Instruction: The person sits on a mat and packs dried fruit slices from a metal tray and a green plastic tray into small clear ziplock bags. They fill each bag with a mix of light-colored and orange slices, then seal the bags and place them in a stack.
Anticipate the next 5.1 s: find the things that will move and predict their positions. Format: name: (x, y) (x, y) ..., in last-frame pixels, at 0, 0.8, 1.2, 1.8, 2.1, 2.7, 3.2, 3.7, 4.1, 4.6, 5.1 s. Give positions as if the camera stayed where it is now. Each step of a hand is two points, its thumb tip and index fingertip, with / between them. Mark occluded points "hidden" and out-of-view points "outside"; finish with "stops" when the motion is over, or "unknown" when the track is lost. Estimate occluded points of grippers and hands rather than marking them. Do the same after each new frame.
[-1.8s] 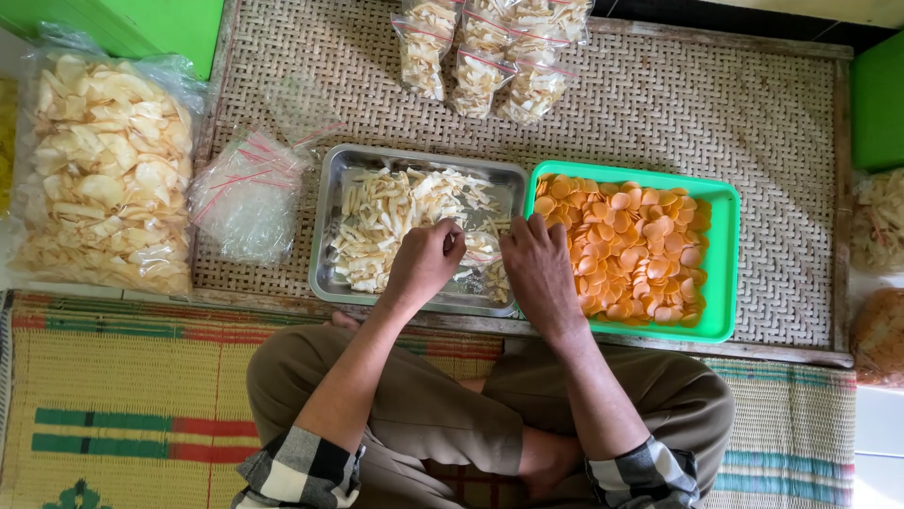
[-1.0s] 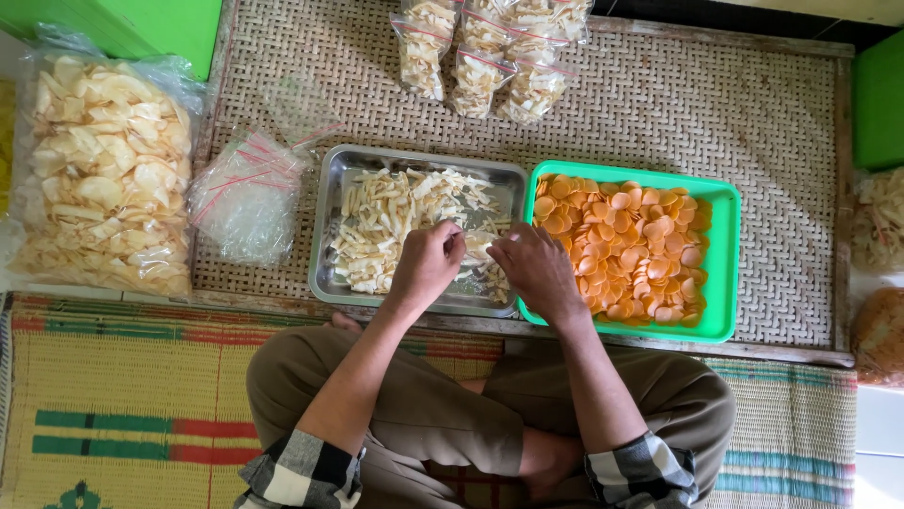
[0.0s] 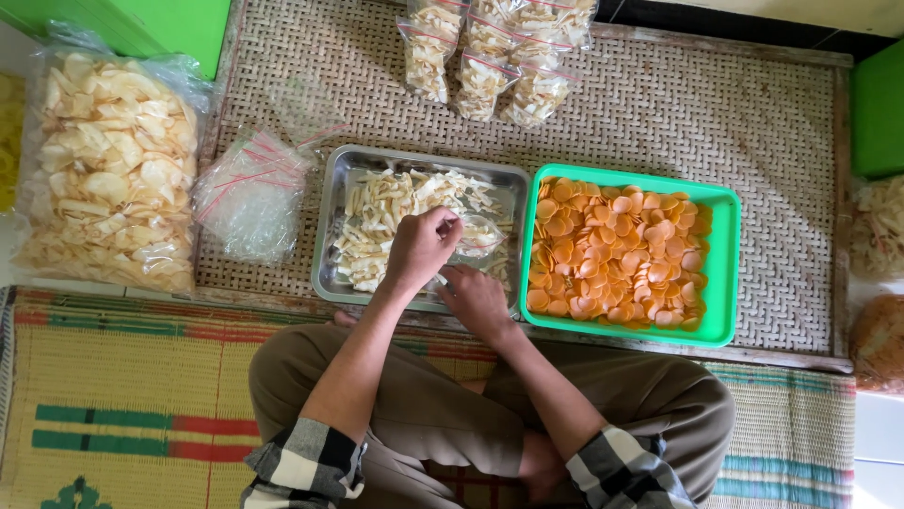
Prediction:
right hand: (439, 288)/(441, 276) (481, 256)/(476, 258) (478, 227)/(477, 225) (434, 280)/(436, 266) (420, 270)/(437, 261) (467, 273)/(464, 269) (493, 232)/(490, 229) (491, 243)/(490, 226) (474, 264)/(478, 235) (432, 291)/(434, 274) (434, 266)/(441, 268)

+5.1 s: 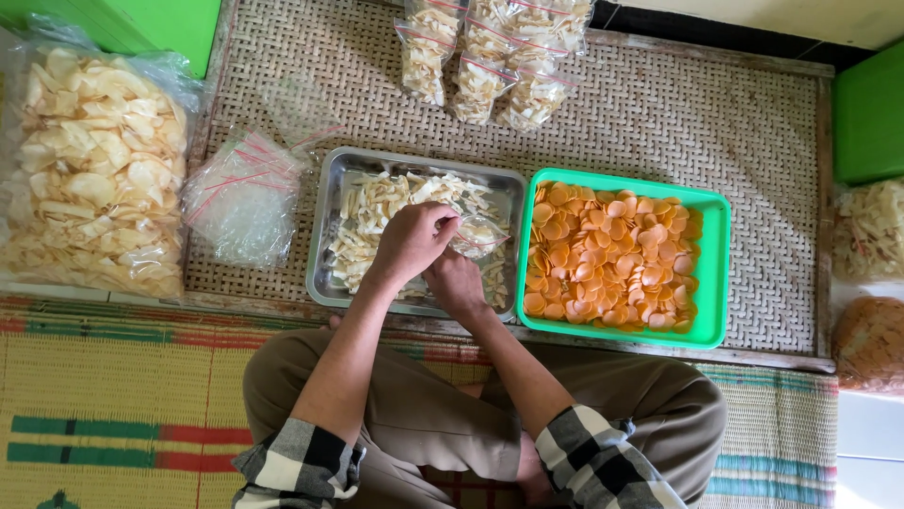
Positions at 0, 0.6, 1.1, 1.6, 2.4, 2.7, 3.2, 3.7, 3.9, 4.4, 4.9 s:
right hand: (427, 267)/(434, 269) (487, 287)/(486, 278) (490, 235)/(490, 233) (500, 229)/(489, 229) (428, 270)/(433, 273) (451, 275)/(453, 274) (505, 239)/(509, 237) (487, 234)/(489, 236) (493, 236)/(487, 231) (426, 273)/(435, 279) (431, 272)/(438, 273)

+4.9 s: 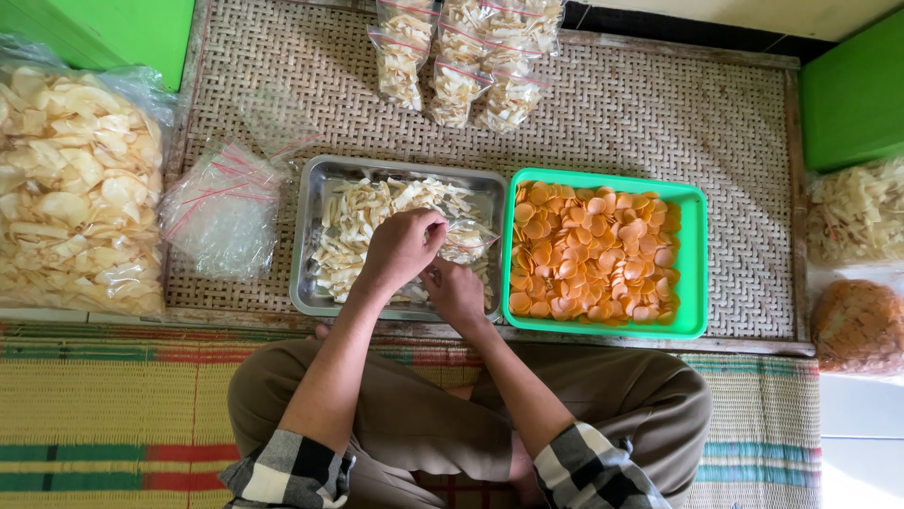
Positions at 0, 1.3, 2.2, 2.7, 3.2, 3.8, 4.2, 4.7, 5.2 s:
right hand: (420, 277)/(427, 277) (501, 238)/(491, 231) (441, 280)/(435, 281) (432, 283)/(436, 282) (488, 243)/(489, 239) (482, 251)/(462, 238) (477, 266)/(463, 242) (480, 258)/(474, 260) (494, 244)/(492, 241)

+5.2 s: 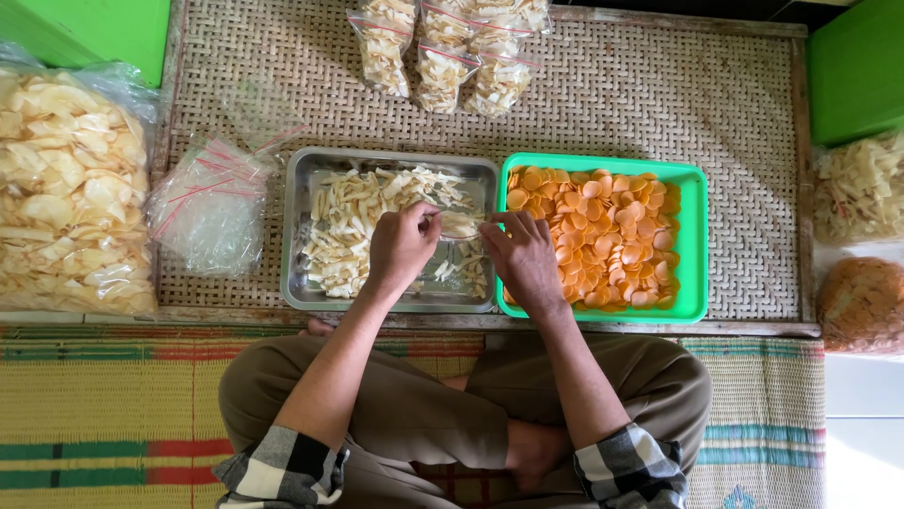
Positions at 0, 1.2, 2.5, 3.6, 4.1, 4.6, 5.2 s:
right hand: (486, 235)/(483, 231) (457, 268)/(459, 266) (485, 238)/(459, 225) (478, 269)/(476, 264) (452, 270)/(447, 271) (467, 260)/(466, 256) (486, 242)/(477, 236)

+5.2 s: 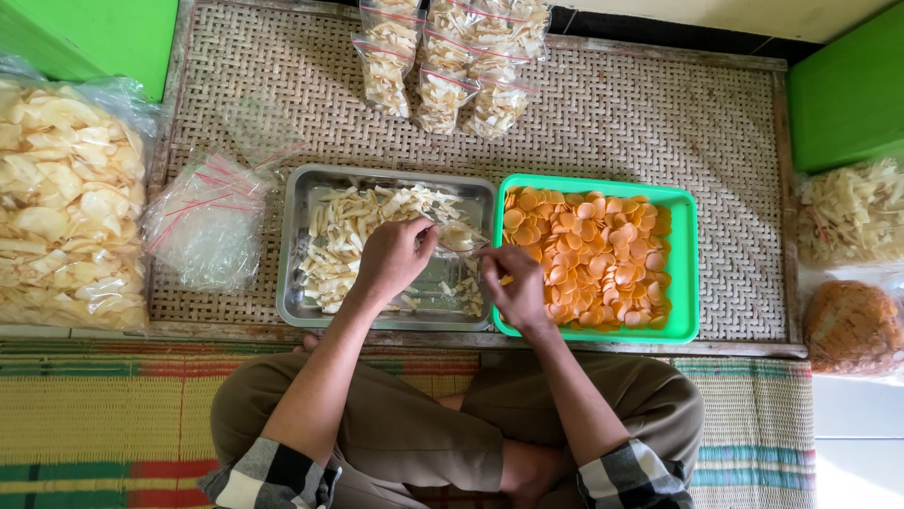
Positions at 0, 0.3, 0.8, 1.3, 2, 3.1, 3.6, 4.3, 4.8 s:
right hand: (480, 258)/(472, 253) (425, 299)/(419, 289) (384, 301)/(391, 292) (420, 296)/(421, 283) (429, 297)/(431, 284) (463, 286)/(461, 280) (465, 239)/(464, 241) (474, 253)/(459, 255) (446, 290)/(444, 288)

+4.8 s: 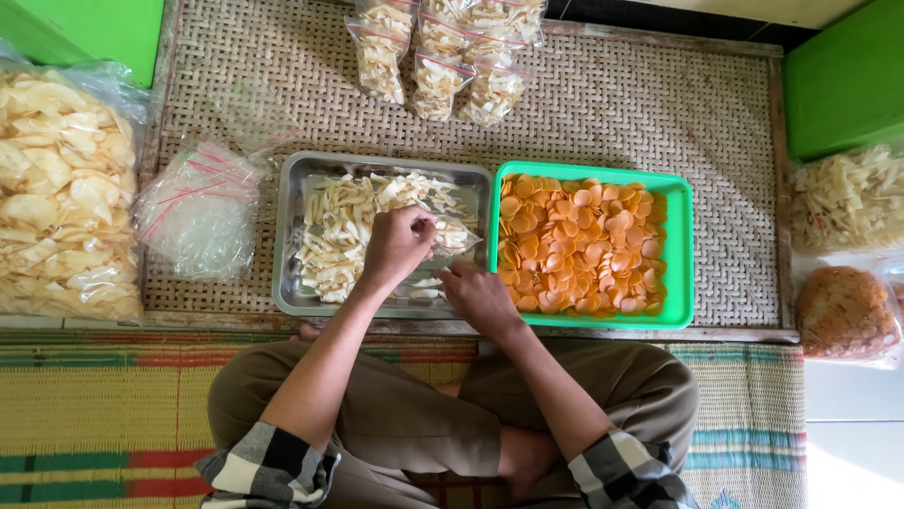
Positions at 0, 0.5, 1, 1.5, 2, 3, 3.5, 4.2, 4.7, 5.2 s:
right hand: (444, 282)/(442, 279) (450, 298)/(452, 293) (460, 243)/(461, 242) (472, 247)/(454, 248) (484, 244)/(456, 240) (484, 244)/(477, 230) (433, 275)/(429, 267) (426, 300)/(433, 292) (461, 277)/(459, 270) (469, 236)/(465, 220)

